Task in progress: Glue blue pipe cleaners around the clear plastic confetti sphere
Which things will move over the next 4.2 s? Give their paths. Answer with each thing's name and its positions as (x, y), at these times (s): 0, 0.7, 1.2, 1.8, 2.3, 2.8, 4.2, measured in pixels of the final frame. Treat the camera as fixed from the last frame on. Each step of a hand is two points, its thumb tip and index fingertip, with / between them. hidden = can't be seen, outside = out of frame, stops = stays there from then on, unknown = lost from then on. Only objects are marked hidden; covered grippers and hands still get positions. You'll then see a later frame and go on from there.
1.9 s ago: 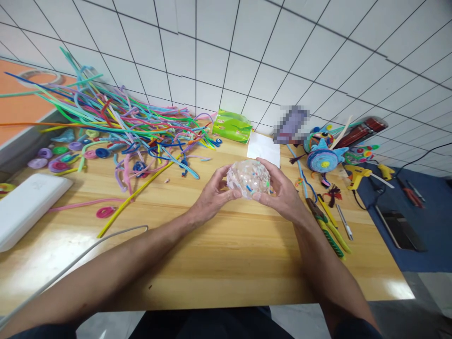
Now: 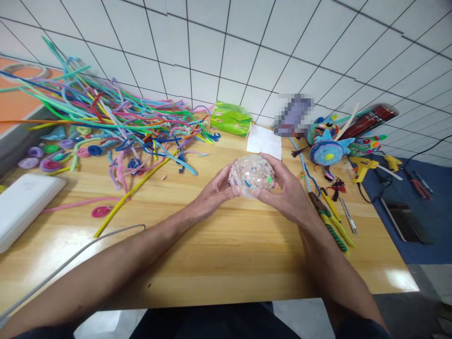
clear plastic confetti sphere half: (246, 175) (243, 178) (240, 179) (237, 181) (237, 182) (239, 185) (239, 187)
clear plastic confetti sphere half: (259, 176) (256, 180) (252, 180) (249, 183) (250, 184) (252, 187) (252, 188)
left hand: (243, 189)/(244, 162) (244, 194)/(239, 161) (245, 193)/(236, 160) (245, 194)/(237, 162) (249, 202)/(239, 162) (242, 197)/(242, 163) (246, 204)/(244, 167)
right hand: (251, 189)/(256, 155) (251, 195)/(254, 160) (245, 198)/(249, 159) (243, 202)/(247, 161) (247, 194)/(246, 163) (248, 200)/(247, 164) (247, 200)/(246, 164)

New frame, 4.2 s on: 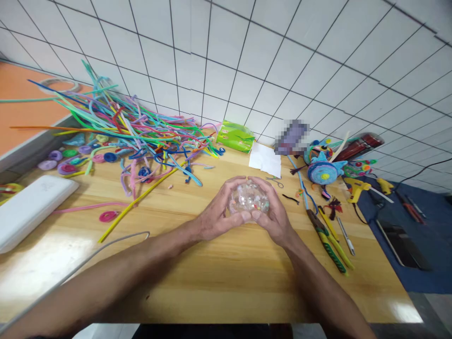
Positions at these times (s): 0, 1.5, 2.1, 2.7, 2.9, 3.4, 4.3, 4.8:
clear plastic confetti sphere half: (256, 202) (252, 203) (252, 206) (253, 206) (253, 207) (248, 205) (247, 201) (246, 201)
left hand: (249, 217)/(248, 182) (243, 200)/(244, 181) (244, 208)/(245, 182) (242, 207)/(245, 182) (242, 208)/(245, 182) (238, 196)/(240, 181) (239, 204)/(238, 181) (241, 206)/(239, 183)
right hand: (250, 212)/(250, 179) (239, 221)/(243, 181) (238, 219)/(246, 185) (237, 220)/(244, 187) (235, 224)/(243, 187) (234, 220)/(242, 184) (237, 208)/(242, 186) (235, 212)/(243, 185)

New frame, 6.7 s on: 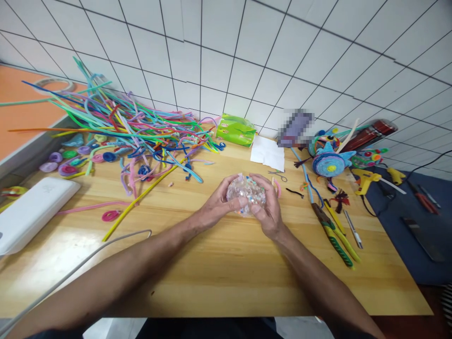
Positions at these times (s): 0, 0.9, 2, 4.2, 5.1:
yellow hot glue gun: (367, 177) (367, 177) (367, 177) hidden (274, 205)
left hand: (246, 201)/(243, 177) (244, 198)/(243, 175) (242, 198)/(238, 184) (248, 205)/(237, 180) (250, 210)/(238, 183)
right hand: (252, 206)/(251, 179) (246, 211)/(249, 183) (235, 213)/(246, 185) unknown

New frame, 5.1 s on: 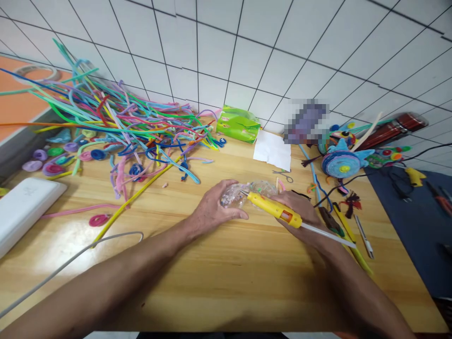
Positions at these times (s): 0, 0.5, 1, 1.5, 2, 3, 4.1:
right hand: (272, 210)/(266, 208) (275, 211)/(269, 207) (277, 211)/(275, 215) (278, 213)/(270, 213) (279, 214)/(272, 210) stops

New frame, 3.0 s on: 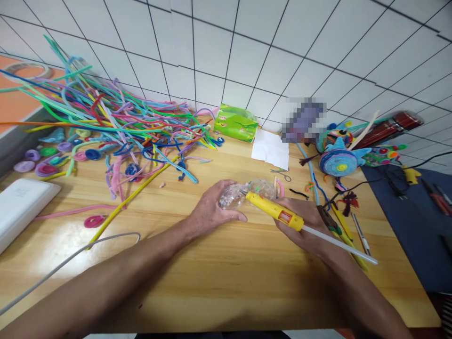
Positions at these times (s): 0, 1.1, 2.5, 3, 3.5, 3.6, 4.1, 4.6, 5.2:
right hand: (277, 212)/(268, 208) (277, 213)/(271, 209) (278, 215)/(273, 215) (280, 214)/(274, 216) (283, 208)/(277, 210) (282, 209)/(278, 213) (282, 209)/(279, 213) (281, 209)/(277, 213) (277, 209)/(271, 207)

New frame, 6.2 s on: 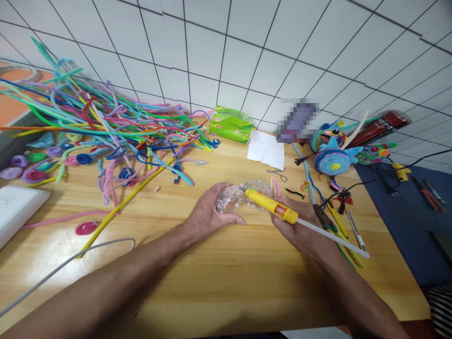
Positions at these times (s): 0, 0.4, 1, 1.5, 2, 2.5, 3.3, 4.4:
yellow hot glue gun: (273, 206) (271, 204) (277, 201) (277, 195) (273, 201) (276, 205) stops
right hand: (276, 209)/(271, 211) (274, 208)/(272, 215) (275, 207)/(275, 211) (271, 201)/(268, 203) (271, 208)/(273, 214) (273, 210)/(274, 216) stops

